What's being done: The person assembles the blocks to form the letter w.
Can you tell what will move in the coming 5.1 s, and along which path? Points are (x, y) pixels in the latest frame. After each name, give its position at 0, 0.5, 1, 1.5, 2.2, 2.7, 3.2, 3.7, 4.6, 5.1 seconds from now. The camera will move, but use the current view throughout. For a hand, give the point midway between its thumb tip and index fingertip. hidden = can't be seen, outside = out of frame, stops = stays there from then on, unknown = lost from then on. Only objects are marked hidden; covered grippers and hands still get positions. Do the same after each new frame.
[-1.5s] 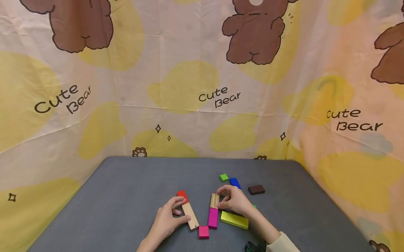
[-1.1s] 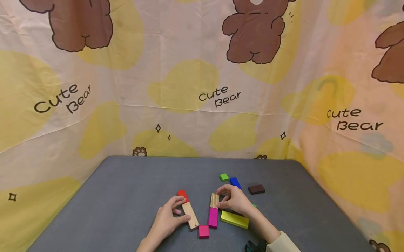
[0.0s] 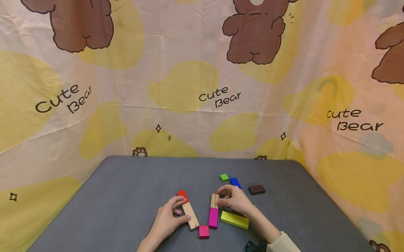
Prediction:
right hand: (214, 198) (214, 198) (219, 190) (224, 173) (223, 177) stops

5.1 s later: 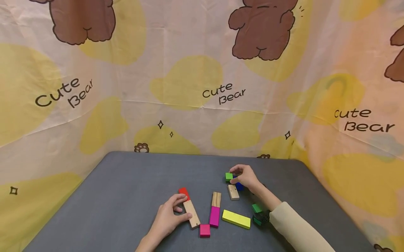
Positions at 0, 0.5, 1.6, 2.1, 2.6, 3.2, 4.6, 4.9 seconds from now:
light green square block: (229, 177) (226, 186) (224, 190) stops
right hand: (227, 178) (225, 187) (223, 191) (223, 193) (223, 193) (223, 191) (234, 192) (234, 192)

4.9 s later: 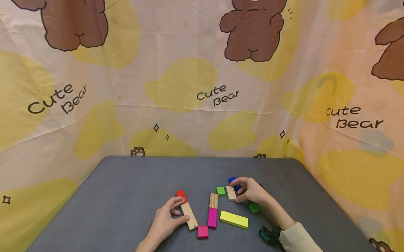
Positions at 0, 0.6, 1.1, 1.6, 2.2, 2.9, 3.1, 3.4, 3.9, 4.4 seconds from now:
short pale wooden block: (230, 193) (231, 193) (233, 196) (234, 200) stops

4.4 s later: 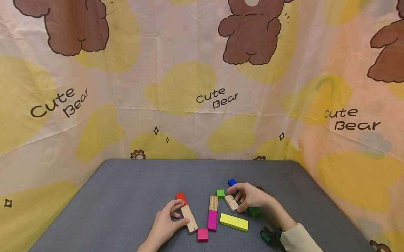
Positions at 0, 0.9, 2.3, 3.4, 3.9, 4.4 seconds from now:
right hand: (230, 203) (229, 201) (236, 180) (235, 184) stops

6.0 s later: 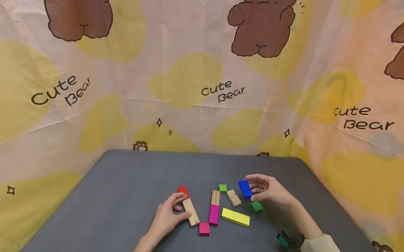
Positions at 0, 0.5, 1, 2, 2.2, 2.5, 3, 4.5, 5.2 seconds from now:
blue rectangular block: (246, 189) (249, 203) (246, 211) (244, 213) (246, 212) (247, 213) (244, 213) stops
right hand: (247, 188) (250, 203) (246, 210) (244, 212) (246, 211) (247, 212) (244, 215) stops

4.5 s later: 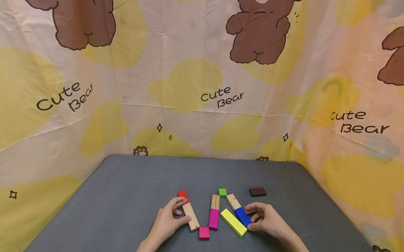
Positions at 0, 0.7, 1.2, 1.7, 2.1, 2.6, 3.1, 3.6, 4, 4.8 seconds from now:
right hand: (244, 220) (245, 218) (254, 207) (258, 205) (258, 207) (256, 209) (257, 211) (257, 212) (256, 212) (261, 216)

